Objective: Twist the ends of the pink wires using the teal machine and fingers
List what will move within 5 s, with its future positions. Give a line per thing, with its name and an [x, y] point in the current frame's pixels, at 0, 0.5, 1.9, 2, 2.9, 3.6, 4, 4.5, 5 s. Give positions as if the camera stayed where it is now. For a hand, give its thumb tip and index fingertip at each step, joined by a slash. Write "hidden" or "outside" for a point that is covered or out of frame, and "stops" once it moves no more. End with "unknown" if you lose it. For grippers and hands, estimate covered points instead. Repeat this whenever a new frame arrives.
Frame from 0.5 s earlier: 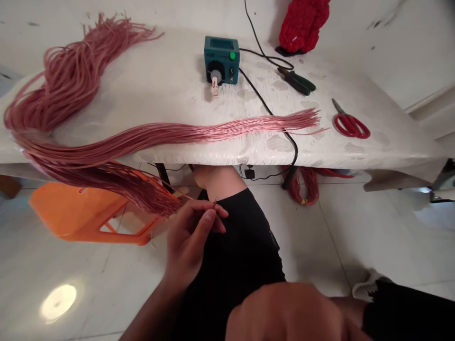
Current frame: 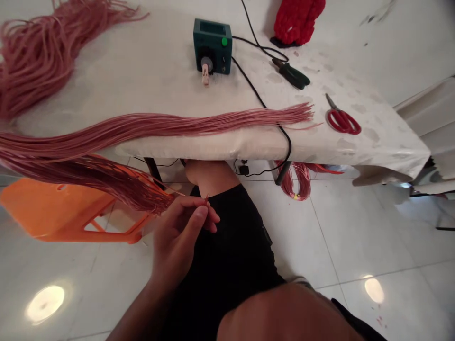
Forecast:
single thin pink wire: [205, 202] [209, 201] [218, 211] [219, 211] [222, 215] [226, 217] [225, 213] stops
left hand: [206, 207]/[207, 207] [208, 206]/[212, 205] [214, 213]/[218, 212] [215, 213]/[219, 213] [217, 218]/[224, 219] [219, 220]/[226, 222] [221, 217]/[225, 221] stops

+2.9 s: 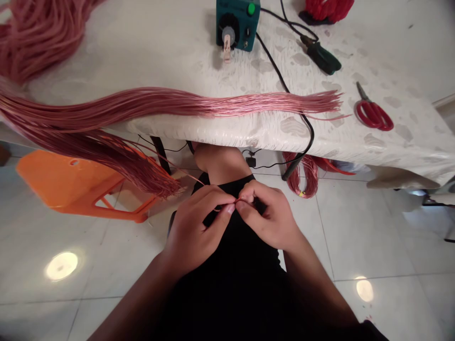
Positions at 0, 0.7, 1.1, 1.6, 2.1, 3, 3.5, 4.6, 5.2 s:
single thin pink wire: [235, 203] [238, 205] [237, 201] [234, 200] [232, 201] [234, 199] [237, 197] [230, 194] [223, 192]
left hand: [229, 205]/[236, 206] [231, 208]/[238, 210] [232, 204]/[236, 209] [230, 202]/[233, 207] [228, 202]/[232, 208] [225, 199]/[219, 212] [228, 197]/[229, 207] [222, 194]/[222, 202] [215, 193]/[217, 198]
right hand: [239, 203]/[244, 210] [243, 207]/[258, 219] [240, 201]/[256, 212] [237, 200]/[249, 210] [235, 203]/[247, 213] [237, 201]/[245, 212] [239, 201]/[244, 210] [231, 197]/[232, 204] [223, 195]/[224, 199]

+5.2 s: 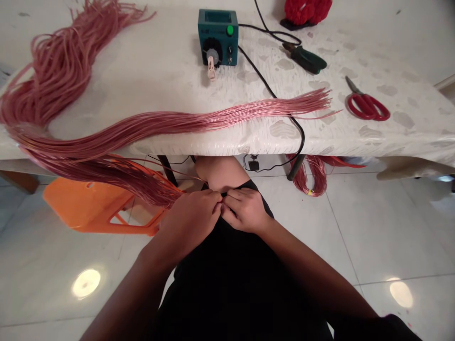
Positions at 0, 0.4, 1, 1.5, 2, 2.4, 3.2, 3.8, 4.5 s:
single thin pink wire: [223, 200] [224, 201] [225, 202] [228, 201] [231, 200] [233, 203] [236, 212] [232, 205] [231, 199]
left hand: [214, 202]/[217, 206] [217, 203]/[217, 207] [219, 202]/[216, 208] [221, 201]/[218, 208] [226, 202]/[226, 206] [228, 205]/[229, 209] [232, 214]/[232, 217] [226, 207]/[228, 212] [223, 199]/[221, 210]
right hand: [222, 204]/[224, 207] [223, 206]/[223, 206] [226, 205]/[224, 207] [229, 203]/[234, 212] [234, 200]/[240, 212] [237, 200]/[241, 214] [239, 209]/[249, 219] [233, 208]/[242, 218] [231, 202]/[235, 209]

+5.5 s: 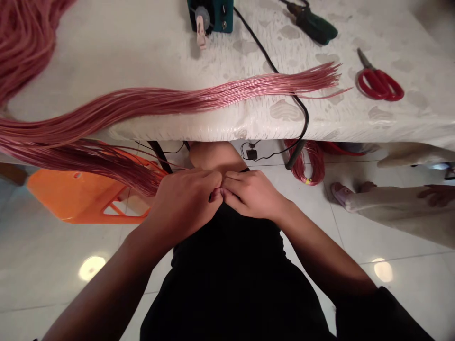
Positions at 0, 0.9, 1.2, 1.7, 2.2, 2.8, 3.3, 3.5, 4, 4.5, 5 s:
single thin pink wire: [221, 190] [215, 191] [216, 190] [213, 187] [216, 190] [217, 192] [222, 194] [220, 195] [219, 201] [219, 202] [219, 204]
left hand: [211, 187]/[207, 199] [205, 187]/[197, 197] [207, 187]/[199, 196] [207, 187]/[197, 195] [209, 187]/[200, 196] [213, 189]/[202, 199] [214, 193]/[205, 204] [212, 193]/[203, 206] [207, 202]/[199, 211] [211, 201]/[209, 208] [215, 201]/[214, 207]
right hand: [222, 190]/[222, 191] [215, 191]/[220, 193] [215, 192]/[220, 194] [213, 191]/[219, 192] [216, 193]/[221, 195] [217, 195]/[221, 197] [222, 193]/[225, 199] [222, 194]/[225, 199] [223, 198]/[228, 209] [223, 200]/[229, 211] [225, 200]/[230, 214]

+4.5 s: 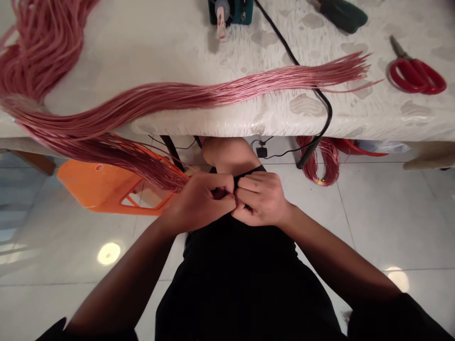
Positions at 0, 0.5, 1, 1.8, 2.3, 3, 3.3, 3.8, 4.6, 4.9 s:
single thin pink wire: [235, 197] [235, 199] [223, 181] [240, 182] [251, 176] [251, 190] [247, 193] [244, 201] [245, 204] [248, 211]
left hand: [226, 196]/[225, 203] [231, 196]/[230, 202] [200, 174]/[191, 183] [232, 179]/[233, 185] [247, 181]/[251, 179] [238, 191]/[242, 194] [235, 194]/[238, 198] [237, 201]/[244, 210] [243, 205]/[248, 225] [243, 209]/[260, 233]
right hand: [239, 196]/[244, 207] [241, 195]/[246, 209] [267, 181]/[259, 196] [251, 175]/[255, 194] [258, 170]/[256, 193] [259, 190]/[250, 173] [252, 187]/[264, 205] [244, 195]/[257, 217] [245, 196]/[253, 223] [250, 197]/[262, 228]

